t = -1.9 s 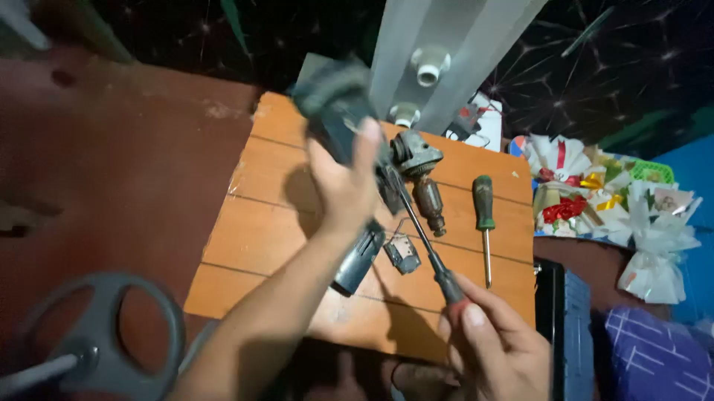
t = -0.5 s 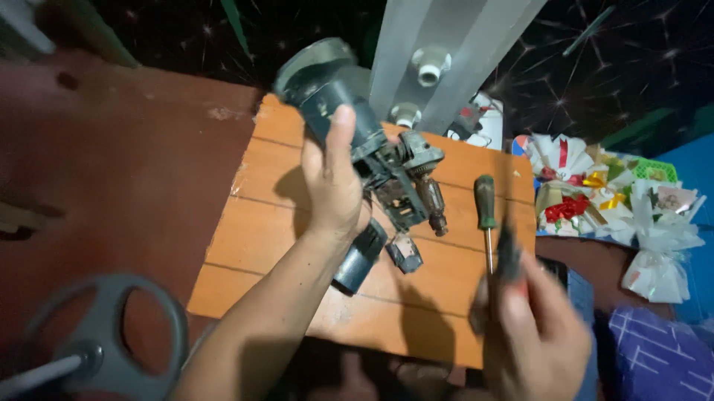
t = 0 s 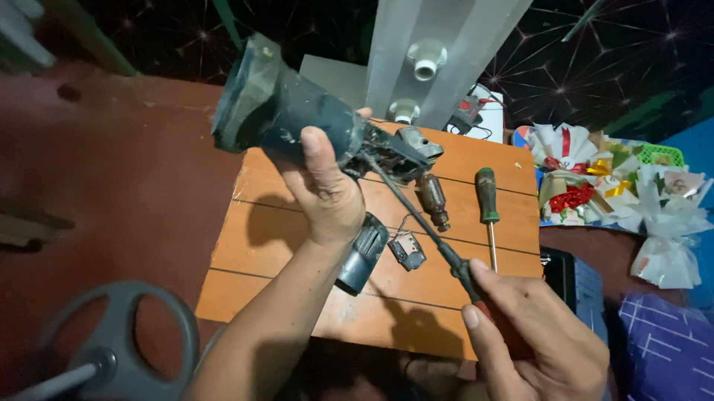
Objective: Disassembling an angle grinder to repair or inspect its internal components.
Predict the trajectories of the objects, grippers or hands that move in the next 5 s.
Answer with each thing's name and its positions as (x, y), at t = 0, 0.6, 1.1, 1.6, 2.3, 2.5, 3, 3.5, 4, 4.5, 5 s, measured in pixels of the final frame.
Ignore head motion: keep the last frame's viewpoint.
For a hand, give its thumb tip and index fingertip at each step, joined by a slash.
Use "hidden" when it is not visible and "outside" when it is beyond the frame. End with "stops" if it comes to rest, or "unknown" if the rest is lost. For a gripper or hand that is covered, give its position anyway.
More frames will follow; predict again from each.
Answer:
dark angle grinder motor housing: (318, 120) (315, 123) (316, 120) (336, 144) (367, 159) (348, 151) (356, 154) (352, 151) (356, 141) (394, 151) (474, 226)
red-handled screwdriver: (455, 263) (454, 261) (453, 255) (457, 248) (424, 208) stops
left hand: (311, 137)/(297, 104) (295, 137)/(293, 113) (300, 134)/(288, 107) (292, 141)/(348, 82) (339, 149)/(382, 140) (314, 129)/(358, 117) (329, 128)/(366, 131) (318, 123)/(356, 126) (317, 126)/(357, 116) (363, 137)/(394, 114) (414, 211)/(437, 182)
right hand: (472, 318)/(479, 269) (478, 316)/(477, 274) (475, 313)/(473, 268) (457, 274)/(466, 243) (404, 237)/(412, 227) (404, 240)/(405, 246) (400, 237)/(404, 248) (409, 235)/(410, 245) (423, 227)/(438, 188) (447, 211)/(440, 182) (558, 194)/(542, 167)

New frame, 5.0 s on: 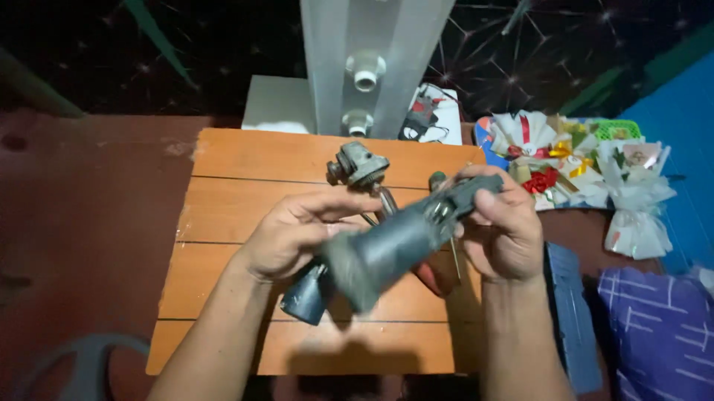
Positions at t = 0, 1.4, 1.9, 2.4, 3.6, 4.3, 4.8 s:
dark angle grinder motor housing: (404, 236) (375, 232) (386, 243) (382, 241) (360, 215) (349, 228) (337, 235)
left hand: (342, 229)/(361, 196) (359, 204)/(392, 189) (364, 215)/(409, 216) (360, 212)/(402, 203) (347, 234)/(378, 190) (305, 180)/(378, 194) (293, 174)/(359, 161)
right hand: (481, 193)/(465, 167) (413, 229)/(427, 220) (425, 214)/(426, 195) (409, 215)/(413, 199) (385, 243)/(395, 253) (436, 200)/(461, 172) (425, 281)/(434, 267)

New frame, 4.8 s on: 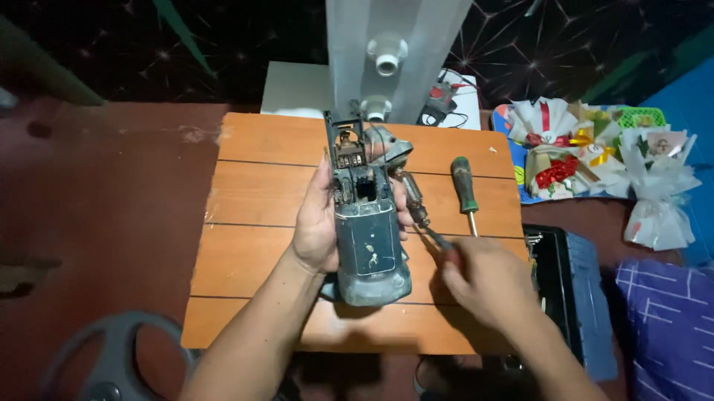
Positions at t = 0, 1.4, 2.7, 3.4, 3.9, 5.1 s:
dark angle grinder motor housing: (365, 217) (348, 212) (351, 194) (338, 178) (338, 178) (338, 172)
red-handled screwdriver: (441, 243) (397, 297) (461, 282) stops
left hand: (322, 156)/(388, 143) (281, 167)/(341, 137) (299, 158)/(349, 131) (302, 181)/(345, 133) (307, 185)/(340, 131) (318, 190)/(351, 152)
right hand: (446, 267)/(454, 253) (408, 333)/(396, 287) (423, 228)/(435, 196) (352, 194)/(355, 192) (353, 196)/(352, 199) (349, 197)/(345, 191)

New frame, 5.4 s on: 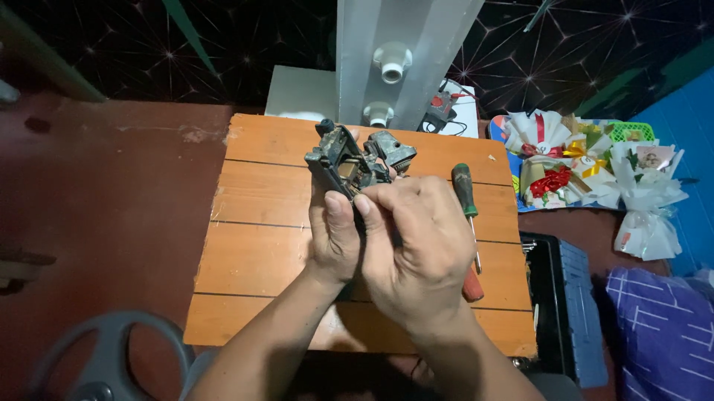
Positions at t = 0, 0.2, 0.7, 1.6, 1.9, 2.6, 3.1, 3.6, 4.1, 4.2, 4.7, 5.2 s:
dark angle grinder motor housing: (351, 178) (356, 180) (354, 179) (381, 211) (401, 227) (416, 225) (419, 228) (415, 229) (411, 231) (407, 225) (396, 226) (395, 225)
left hand: (335, 195)/(357, 155) (340, 200)/(361, 146) (339, 199)/(346, 155) (337, 174)/(385, 146) (393, 216)/(386, 138) (398, 201)/(398, 142) (394, 206)/(406, 153) (397, 205)/(410, 156) (398, 202)/(419, 168) (393, 198)/(401, 167) (376, 192)/(409, 166) (372, 193)/(405, 163)
right hand: (362, 202)/(363, 197) (366, 206)/(367, 201) (373, 205)/(377, 195) (397, 218)/(405, 186) (420, 202)/(422, 188) (438, 202)/(446, 191) (437, 196)/(448, 191) (429, 200)/(440, 192) (424, 202)/(432, 193) (425, 201)/(436, 185) (421, 200)/(425, 189) (419, 194)/(420, 183)

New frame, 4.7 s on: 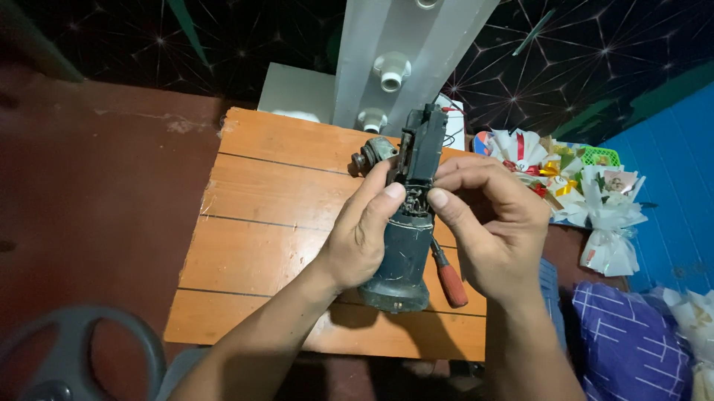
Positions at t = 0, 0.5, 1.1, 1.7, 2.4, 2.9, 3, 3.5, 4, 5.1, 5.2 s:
dark angle grinder motor housing: (409, 223) (407, 223) (412, 227) (413, 229) (418, 225) (421, 233) (422, 233) (420, 233) (420, 236) (406, 242) (404, 241)
left hand: (393, 188)/(424, 166) (387, 190)/(418, 164) (393, 193)/(419, 170) (397, 200)/(420, 183) (398, 197)/(418, 161) (412, 209)/(426, 165) (415, 210)/(424, 159) (407, 200)/(424, 183) (406, 204)/(425, 191) (389, 198)/(424, 169) (386, 199)/(426, 173)
right hand: (435, 199)/(441, 189) (433, 193)/(435, 183) (441, 195)/(443, 184) (427, 204)/(443, 190) (448, 199)/(447, 184) (435, 202)/(443, 191) (433, 201)/(445, 194) (432, 207)/(450, 203) (434, 212)/(455, 213) (452, 217)/(457, 198) (453, 216)/(457, 192)

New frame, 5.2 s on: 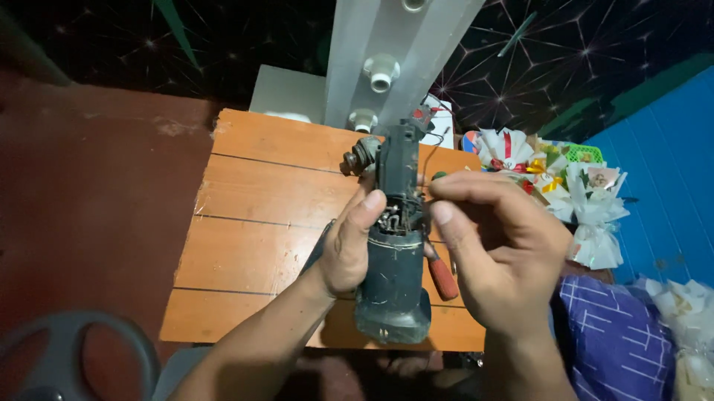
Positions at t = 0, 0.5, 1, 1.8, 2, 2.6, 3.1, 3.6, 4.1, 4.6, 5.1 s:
dark angle grinder motor housing: (396, 239) (395, 246) (383, 248) (387, 245) (391, 245) (400, 238) (396, 225) (363, 205) (368, 181) (375, 207) (399, 213)
left hand: (378, 198)/(416, 172) (381, 214)/(411, 174) (355, 204)/(412, 178) (365, 210)/(410, 172) (368, 214)/(407, 167) (369, 214)/(401, 156) (384, 207)/(380, 148) (338, 186)/(342, 132) (386, 201)/(369, 164) (361, 214)/(382, 180) (297, 144)/(367, 178)
right hand: (442, 214)/(446, 190) (416, 221)/(423, 215) (424, 222)/(424, 208) (412, 232)/(418, 204) (410, 234)/(413, 213) (422, 221)/(424, 203) (415, 232)/(415, 183) (362, 279)/(379, 197) (356, 234)/(404, 175) (413, 228)/(412, 174) (414, 233)/(434, 179)

